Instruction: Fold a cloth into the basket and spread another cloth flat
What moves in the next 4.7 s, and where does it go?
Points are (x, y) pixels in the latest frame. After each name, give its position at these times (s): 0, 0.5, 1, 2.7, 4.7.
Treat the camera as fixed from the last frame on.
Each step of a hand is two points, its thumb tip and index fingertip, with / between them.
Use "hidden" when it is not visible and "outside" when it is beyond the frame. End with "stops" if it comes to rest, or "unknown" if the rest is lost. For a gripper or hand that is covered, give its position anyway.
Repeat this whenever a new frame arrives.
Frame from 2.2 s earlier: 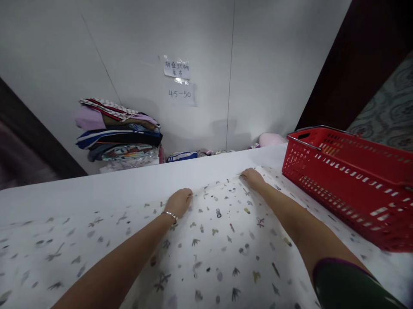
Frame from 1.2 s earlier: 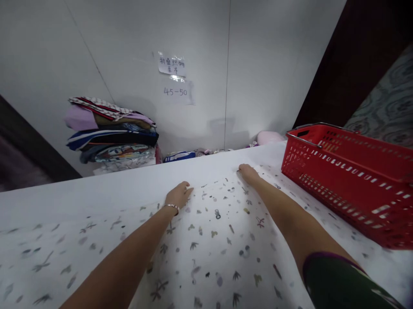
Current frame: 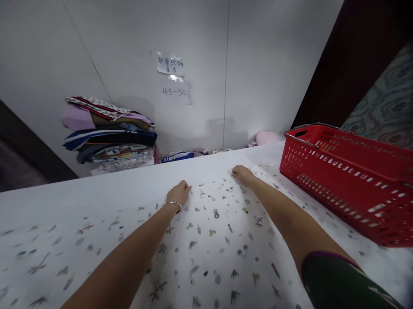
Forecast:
white patterned cloth: (210, 245) (211, 245) (209, 241) (203, 243) outside
left hand: (190, 186)/(187, 190) (189, 186)/(187, 189) (188, 185)/(186, 188) outside/(219, 278) unknown
right hand: (234, 174)/(232, 174) (229, 177)/(229, 178) (227, 174)/(228, 175) (329, 237)/(333, 224) outside

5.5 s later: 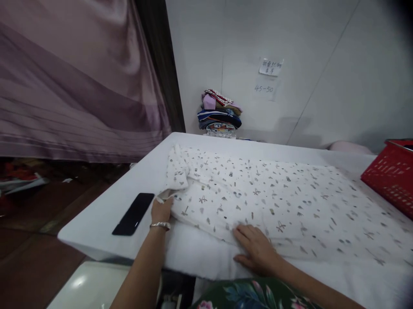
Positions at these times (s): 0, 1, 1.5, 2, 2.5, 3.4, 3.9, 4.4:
white patterned cloth: (271, 202) (264, 204) (248, 198) stops
left hand: (169, 197)/(166, 194) (171, 192)/(168, 184) (209, 154)/(211, 153) (211, 155)/(212, 156) (212, 155)/(213, 155) (212, 155)/(211, 156) (211, 150)/(212, 149) (213, 150)/(213, 151)
right hand: (239, 256)/(233, 232) (245, 187)/(242, 190) (247, 159)/(245, 158) (248, 160)/(247, 161) (248, 160)/(246, 161) (248, 160)/(247, 161) (247, 156)/(246, 157) (246, 155)/(246, 157)

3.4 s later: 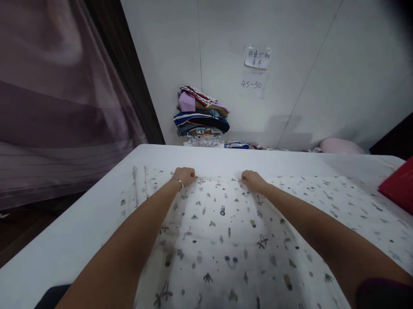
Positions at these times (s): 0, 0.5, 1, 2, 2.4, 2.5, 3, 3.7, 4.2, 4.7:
white patterned cloth: (248, 233) (247, 232) (247, 234) (234, 237) (250, 250) (250, 250) (250, 250) (267, 253) (263, 248) (257, 254)
black smartphone: (52, 297) (52, 297) (52, 297) (52, 297) (52, 297) (52, 297) outside hidden hidden hidden
left hand: (194, 179)/(193, 180) (193, 170)/(195, 168) (195, 170)/(196, 169) (140, 197)/(127, 190) (111, 238)/(103, 225) (73, 277)/(66, 262) outside outside outside outside
right hand: (245, 180)/(244, 182) (242, 174)/(241, 174) (241, 173)/(240, 174) (220, 201)/(220, 187) (210, 228)/(206, 209) (210, 234)/(205, 214) (228, 287)/(218, 264) outside outside outside

